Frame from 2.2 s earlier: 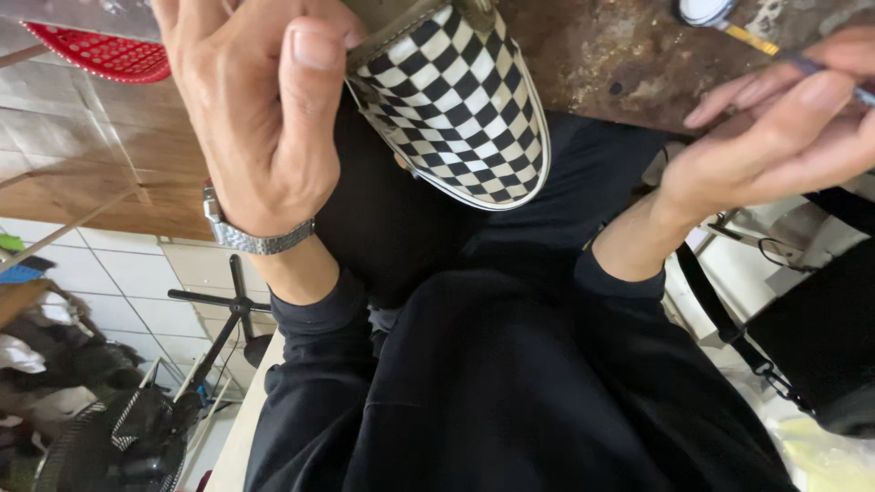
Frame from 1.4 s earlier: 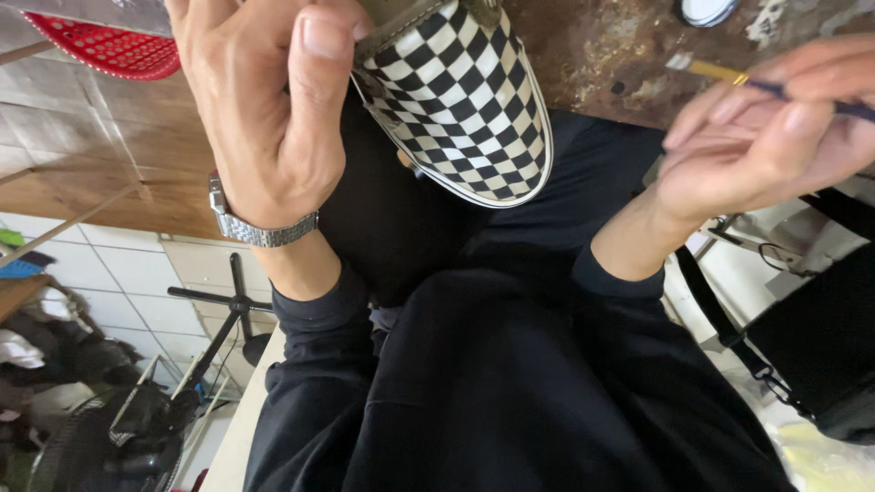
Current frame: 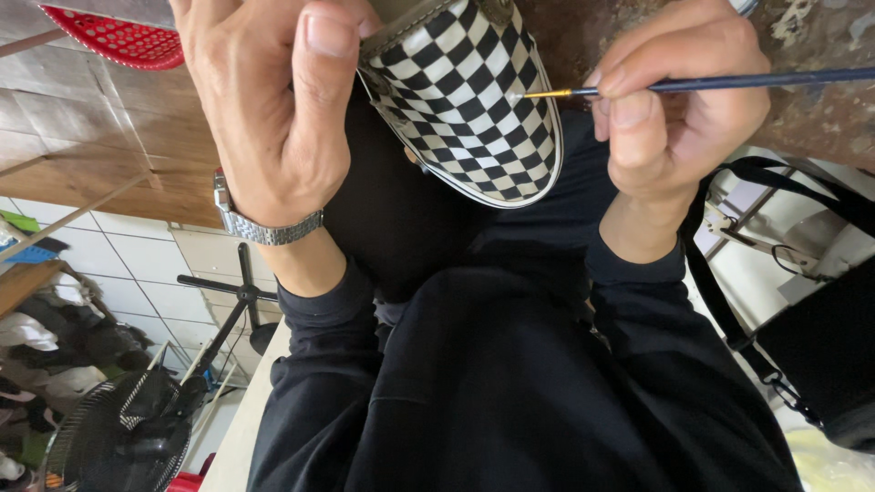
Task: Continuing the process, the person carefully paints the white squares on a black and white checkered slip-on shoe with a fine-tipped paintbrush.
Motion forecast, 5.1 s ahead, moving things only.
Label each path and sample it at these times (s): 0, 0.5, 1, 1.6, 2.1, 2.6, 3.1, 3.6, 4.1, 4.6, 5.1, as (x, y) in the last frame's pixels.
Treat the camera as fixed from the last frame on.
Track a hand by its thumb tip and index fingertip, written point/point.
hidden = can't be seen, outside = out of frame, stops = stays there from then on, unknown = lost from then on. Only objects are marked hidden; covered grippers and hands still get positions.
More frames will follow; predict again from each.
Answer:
black and white checkered slip-on shoe: (458, 82) (457, 83) (456, 84) (455, 86) (458, 87) (471, 114) (443, 129) (429, 152) (392, 143) (356, 168) (334, 146)
fine-tipped blue paintbrush: (704, 83) (703, 85) (701, 83) (699, 113) (705, 116) outside outside outside outside (645, 182) (572, 167)
left hand: (312, 16)/(355, 63) (316, 16)/(356, 63) (314, 15)/(352, 65) (317, 9)/(357, 63) (311, 8)/(357, 59) (410, 19)/(339, 58) (244, 251)/(373, 29) (199, 252)/(357, 69) (185, 235)/(327, 44) (183, 244)/(337, 65) (203, 200)/(306, 113)
right hand: (633, 76)/(615, 72) (630, 76)/(613, 76) (631, 76)/(618, 69) (619, 105)/(586, 108) (632, 112)/(591, 123) (855, 107)/(859, 82) outside (873, 39)/outside outside (581, 199)/(564, 107) (494, 178)/(547, 115)

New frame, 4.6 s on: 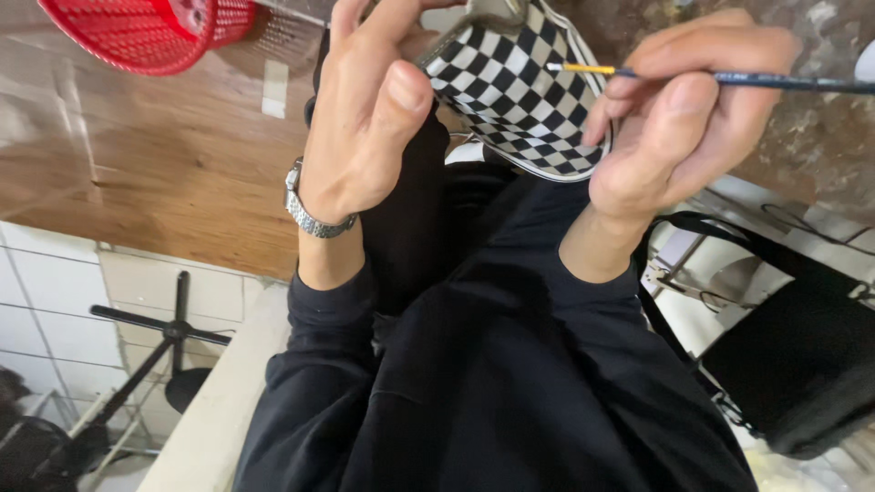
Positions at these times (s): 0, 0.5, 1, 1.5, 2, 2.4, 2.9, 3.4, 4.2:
black and white checkered slip-on shoe: (499, 75) (479, 59) stops
fine-tipped blue paintbrush: (731, 78) (676, 74) (674, 76) (674, 82) (673, 80) (675, 81) (679, 77) (676, 86) (672, 70)
left hand: (406, 77)/(463, 17) (399, 64)/(419, 58) (400, 61)/(423, 60) (396, 58)/(422, 70) (397, 58)/(430, 59) (397, 58)/(421, 67) (398, 55)/(421, 68) (395, 56)/(429, 62) (398, 55)/(433, 55)
right hand: (706, 71)/(655, 48) (638, 62)/(632, 63) (634, 55)/(619, 69) (633, 55)/(614, 70) (627, 59)/(615, 73) (638, 52)/(617, 71) (649, 46)/(620, 63) (634, 57)/(613, 75) (641, 45)/(623, 60)

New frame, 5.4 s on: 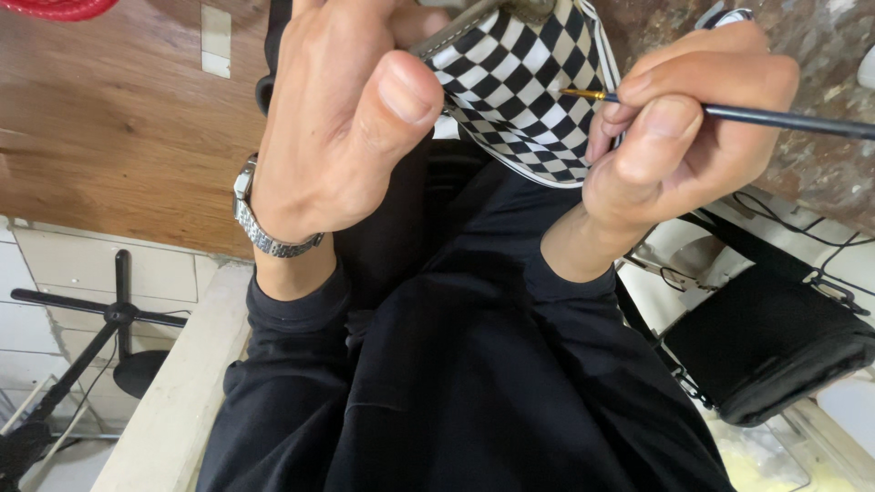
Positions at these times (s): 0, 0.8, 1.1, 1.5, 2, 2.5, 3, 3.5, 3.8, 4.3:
fine-tipped blue paintbrush: (733, 113) (739, 95) (742, 96) (740, 102) (745, 99) (742, 104) (744, 101) (743, 107) (739, 106) (745, 95)
left hand: (405, 76)/(434, 36) (413, 76)/(431, 49) (409, 74)/(428, 47) (408, 74)/(426, 54) (409, 70)/(439, 43) (407, 64)/(420, 65) (408, 63)/(431, 45) stops
right hand: (684, 77)/(648, 92) (713, 67)/(665, 66) (719, 62)/(667, 70) (706, 63)/(659, 69) (718, 62)/(670, 68) (702, 83)/(652, 79) (703, 89)/(647, 81) (710, 81)/(656, 80) (707, 87)/(653, 82) (711, 73)/(660, 68)

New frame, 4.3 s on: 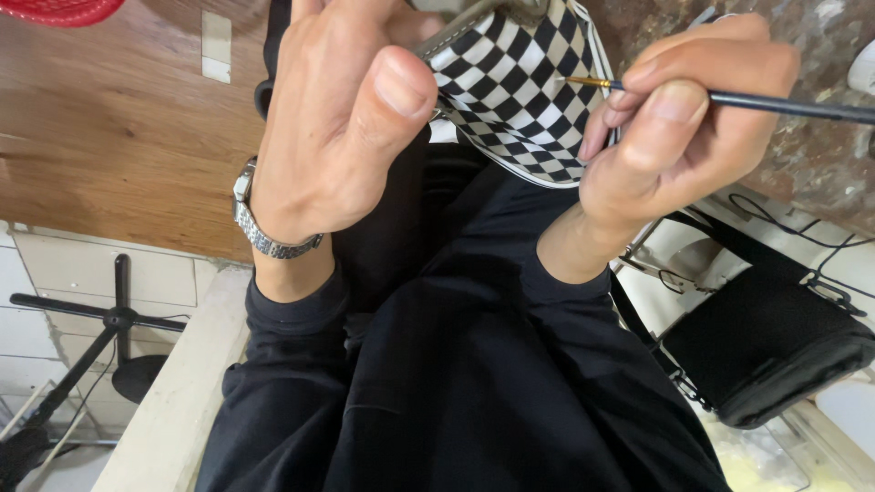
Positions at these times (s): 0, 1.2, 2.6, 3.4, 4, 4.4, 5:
black and white checkered slip-on shoe: (499, 75) (500, 74) (513, 78) (575, 99) (514, 143) (628, 151) hidden
fine-tipped blue paintbrush: (731, 100) (736, 104) (776, 135) outside outside (651, 257) (711, 250)
left hand: (402, 69)/(426, 57) (400, 67)/(424, 51) (403, 61)/(421, 49) (305, 107)/outside (447, 411)/(456, 93) (339, 396)/(539, 19) unknown
right hand: (697, 78)/(651, 74) (695, 85)/(646, 80) (757, 117)/(702, 100) outside/(866, 211) outside (734, 220)/(710, 180) (791, 259)/(845, 123)

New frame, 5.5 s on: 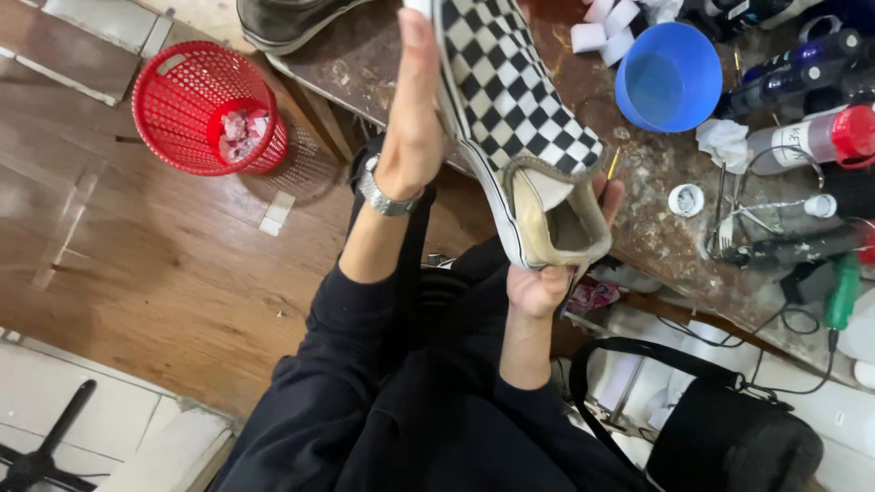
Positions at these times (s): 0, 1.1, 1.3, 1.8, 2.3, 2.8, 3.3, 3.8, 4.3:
black and white checkered slip-on shoe: (520, 123) (506, 163) (507, 161) (507, 164) (500, 161) (494, 171) (492, 175) stops
fine-tipped blue paintbrush: (606, 184) (669, 204) (669, 201) (665, 204) (612, 220) (598, 228) (593, 224) (592, 233) (591, 232)
left hand: (402, 44)/outside (482, 127)/(476, 97) (484, 130)/(478, 98) (485, 132)/(476, 101) (478, 129)/(469, 105) (468, 141)/(456, 106) (464, 146)/(444, 108) (461, 146)/(436, 109) (459, 147)/(433, 110)
right hand: (557, 266)/(620, 186) (626, 182)/(616, 182) (623, 178)/(614, 179) (659, 199)/(650, 189) (583, 197)/(568, 203) (564, 204)/(547, 212) (560, 200)/(545, 208) (555, 206)/(536, 216) (555, 204)/(535, 215)

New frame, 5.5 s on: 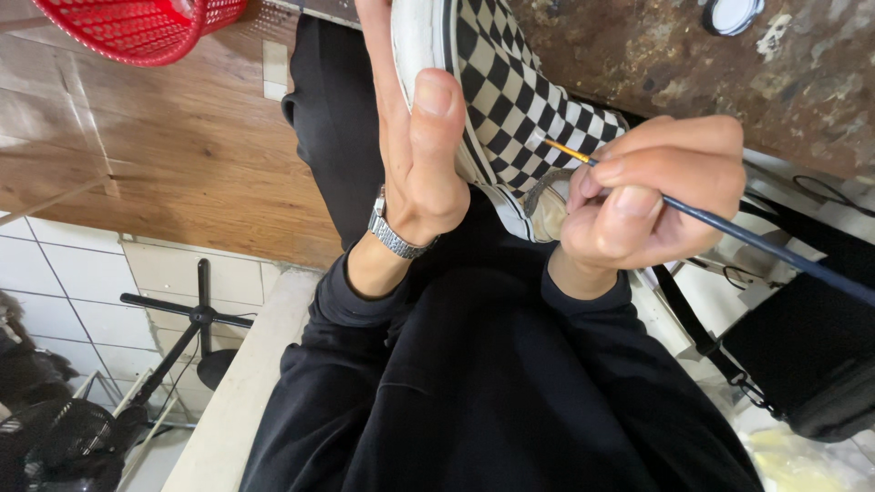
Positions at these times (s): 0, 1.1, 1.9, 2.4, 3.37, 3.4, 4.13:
fine-tipped blue paintbrush: (714, 221) (712, 217) (828, 173) (872, 60) (723, 235) (722, 235) (705, 233)
left hand: (437, 79)/outside (437, 74)/outside (451, 76)/outside (455, 75)/outside (438, 82)/outside (438, 81)/outside (437, 75)/outside
right hand: (651, 156)/(616, 165) (656, 170)/(620, 171) (850, 195)/(785, 163) (836, 39)/(798, 27) (672, 190)/(639, 190) (668, 195)/(633, 191) (644, 171)/(609, 190)

